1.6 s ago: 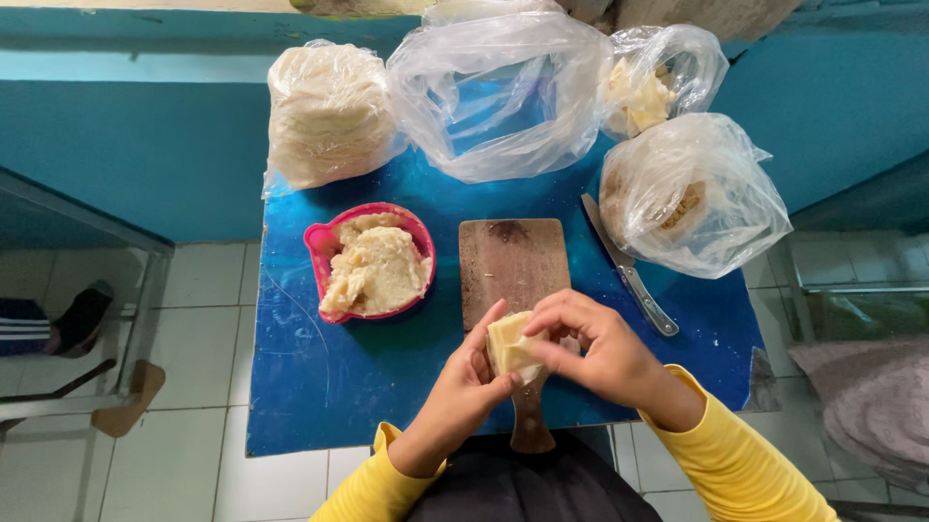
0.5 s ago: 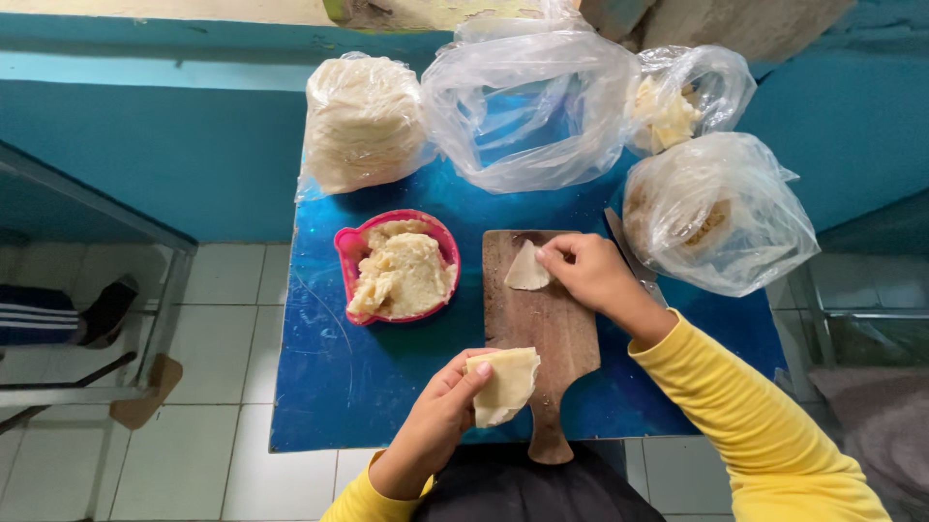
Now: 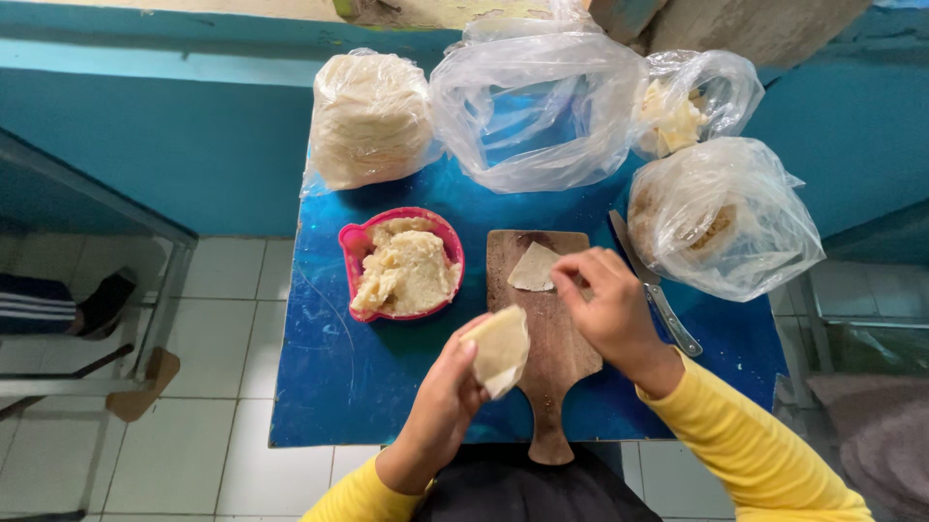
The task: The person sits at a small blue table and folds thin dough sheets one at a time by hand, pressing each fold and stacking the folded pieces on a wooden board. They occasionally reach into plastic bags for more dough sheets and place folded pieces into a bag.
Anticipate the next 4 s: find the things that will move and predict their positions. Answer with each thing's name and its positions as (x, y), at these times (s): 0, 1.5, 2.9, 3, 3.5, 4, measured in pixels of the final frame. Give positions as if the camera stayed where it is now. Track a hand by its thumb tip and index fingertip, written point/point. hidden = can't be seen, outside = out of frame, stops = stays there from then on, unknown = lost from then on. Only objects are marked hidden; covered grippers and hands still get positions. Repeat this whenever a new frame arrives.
stack of thin dough sheets: (499, 349) (549, 340) (549, 340) (549, 340) (552, 332) (539, 313)
left hand: (469, 343)/(494, 317) outside/(275, 468) (414, 496)/(413, 444) (529, 359)/(533, 323) (537, 338)/(523, 310) (537, 316)/(535, 304)
right hand: (551, 280)/(559, 266) (695, 458)/(687, 399) outside/(758, 474) (607, 327)/(610, 309) (561, 294)/(567, 286) (550, 293)/(552, 286)

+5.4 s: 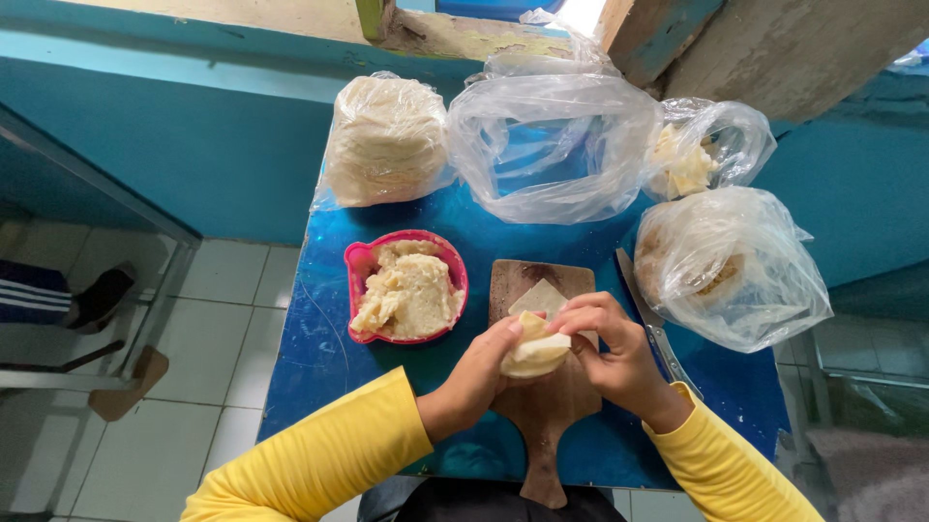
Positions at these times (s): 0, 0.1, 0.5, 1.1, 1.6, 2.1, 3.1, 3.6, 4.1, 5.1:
stack of thin dough sheets: (533, 349) (532, 348) (565, 440) (565, 440) (564, 441) (558, 390) (540, 385) (540, 385) (523, 382) (542, 365)
thin dough sheet: (544, 348) (556, 350) (537, 338) (535, 330) (539, 318) (541, 314) stops
left hand: (518, 329)/(542, 316) (527, 339)/(549, 322) (557, 432)/(588, 428) (558, 431)/(589, 425) (556, 432)/(588, 426) (545, 392)/(561, 365) (540, 339)/(532, 334) (534, 342)/(530, 338) (511, 346)/(508, 340) (521, 359)/(558, 339)
right hand: (568, 340)/(563, 331) (572, 335)/(573, 331) (550, 323)/(549, 315) (545, 315)/(548, 309) (551, 302)/(557, 296) (556, 308)/(555, 302) (543, 329)/(552, 329) (536, 337)/(543, 327) (526, 385)/(539, 355) (556, 347)/(558, 336)

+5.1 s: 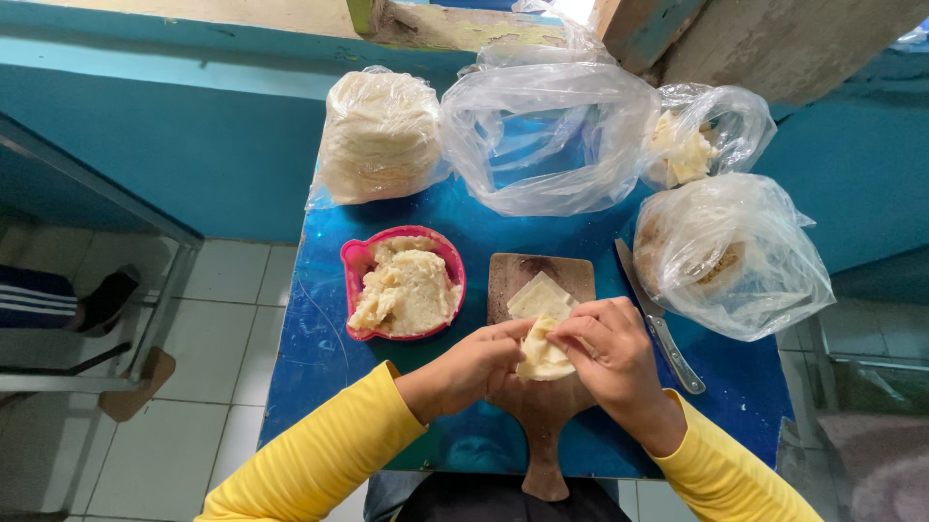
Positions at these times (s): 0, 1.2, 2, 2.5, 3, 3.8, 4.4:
stack of thin dough sheets: (543, 357) (560, 439) (560, 432) (556, 364) (538, 348) (561, 370) (558, 458)
thin dough sheet: (541, 339) (544, 310) stops
thin dough sheet: hidden hidden hidden hidden (546, 330) (572, 319) (549, 326)
left hand: (522, 352)/(558, 331) (536, 425)/(574, 421) (535, 418)/(573, 417) (526, 365)/(561, 337) (524, 354)/(548, 312) (527, 387)/(570, 341) (521, 454)/(585, 436)
right hand: (557, 339)/(558, 328) (552, 307)/(556, 281) (535, 340)/(543, 323) (564, 327)/(574, 310) (549, 368)/(548, 345) (607, 288)/(594, 290) (547, 346)/(549, 337)

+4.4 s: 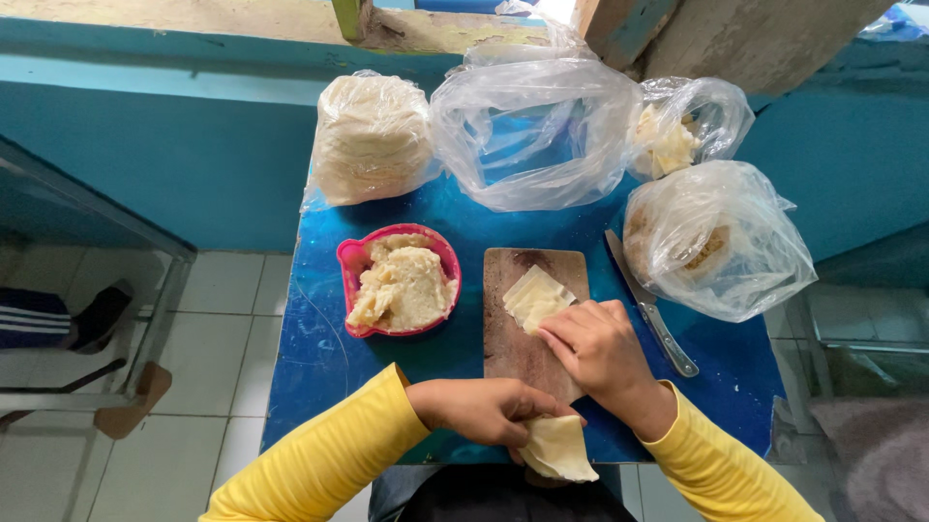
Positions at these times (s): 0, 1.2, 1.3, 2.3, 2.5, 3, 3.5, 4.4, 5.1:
stack of thin dough sheets: (557, 448) (569, 405) (570, 391) (534, 351) (543, 382) (494, 288) (508, 297) (516, 307) (529, 319)
thin dough sheet: hidden hidden hidden (537, 357) (565, 347) (541, 326) (545, 327) (541, 347) (542, 321)
left hand: (521, 446)/(583, 425) (539, 410)/(584, 376) (537, 401)/(581, 363) (538, 373)/(553, 319) (526, 388)/(557, 344) (486, 309)/(493, 246) (497, 318)/(508, 260) (507, 326)/(514, 273) (505, 339)/(525, 279)
right hand: (542, 338)/(544, 328) (572, 306)/(579, 296) (580, 302)/(586, 292) (555, 353)/(556, 348) (575, 314)/(570, 320) (546, 349)/(549, 340) (536, 355)/(542, 344) (569, 341)/(582, 340) (539, 360)/(543, 334)

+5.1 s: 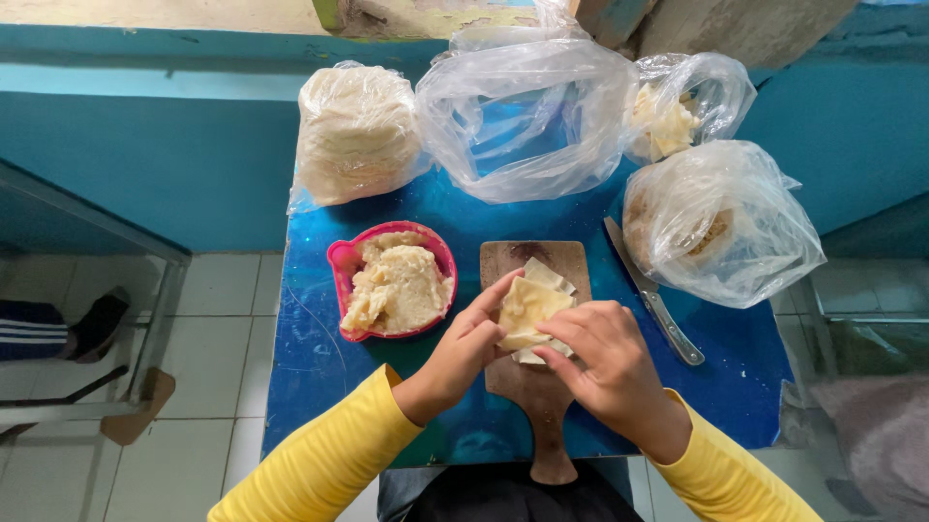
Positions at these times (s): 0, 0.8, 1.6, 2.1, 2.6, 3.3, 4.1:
stack of thin dough sheets: (528, 312) (543, 340) (552, 340) (564, 363) (553, 363) stops
thin dough sheet: (525, 338) (565, 313) (562, 325) (561, 346) stops
left hand: (505, 333)/(523, 270) (523, 358)/(547, 293) (540, 345)/(551, 340) (551, 367)/(548, 356) (547, 367)/(543, 356) (540, 370)/(546, 355) (540, 365)/(556, 348)
right hand: (540, 354)/(543, 327) (592, 307)/(585, 307) (574, 365)/(550, 345) (570, 346)/(570, 343) (573, 342)/(594, 314) (576, 337)/(572, 333) (623, 300)/(609, 297)

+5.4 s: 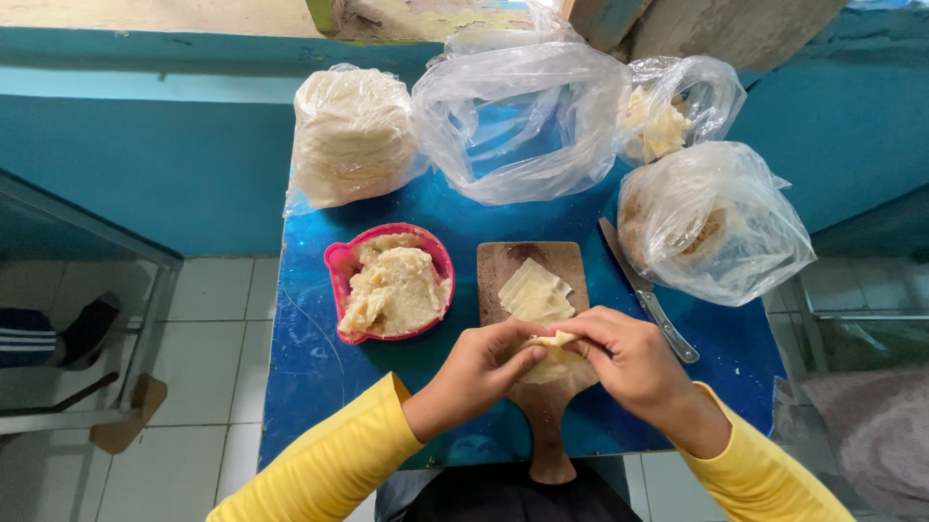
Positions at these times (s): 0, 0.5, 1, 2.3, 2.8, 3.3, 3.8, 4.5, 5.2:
stack of thin dough sheets: (549, 362) (543, 357) (542, 336) (536, 333) (499, 389) (487, 401) (485, 390) (505, 393) (515, 392)
thin dough sheet: (555, 339) (587, 334) (671, 177) (678, 117) stops
thin dough sheet: hidden hidden hidden (536, 350) (573, 312) (537, 337) (535, 343) stops
left hand: (539, 355)/(548, 341) (537, 350)/(542, 340) (521, 340)/(547, 308) (535, 370)/(534, 284) (478, 415)/(490, 343) (478, 405)/(482, 358) (460, 409)/(456, 328) (517, 444)/(486, 321) (508, 433)/(490, 318)
right hand: (574, 342)/(554, 323) (599, 326)/(565, 277) (709, 183)/(697, 166) (557, 359)/(554, 352) (609, 306)/(598, 304) (536, 369)/(533, 352) (530, 379)/(529, 359) (535, 419)/(521, 408) (537, 414)/(534, 412)

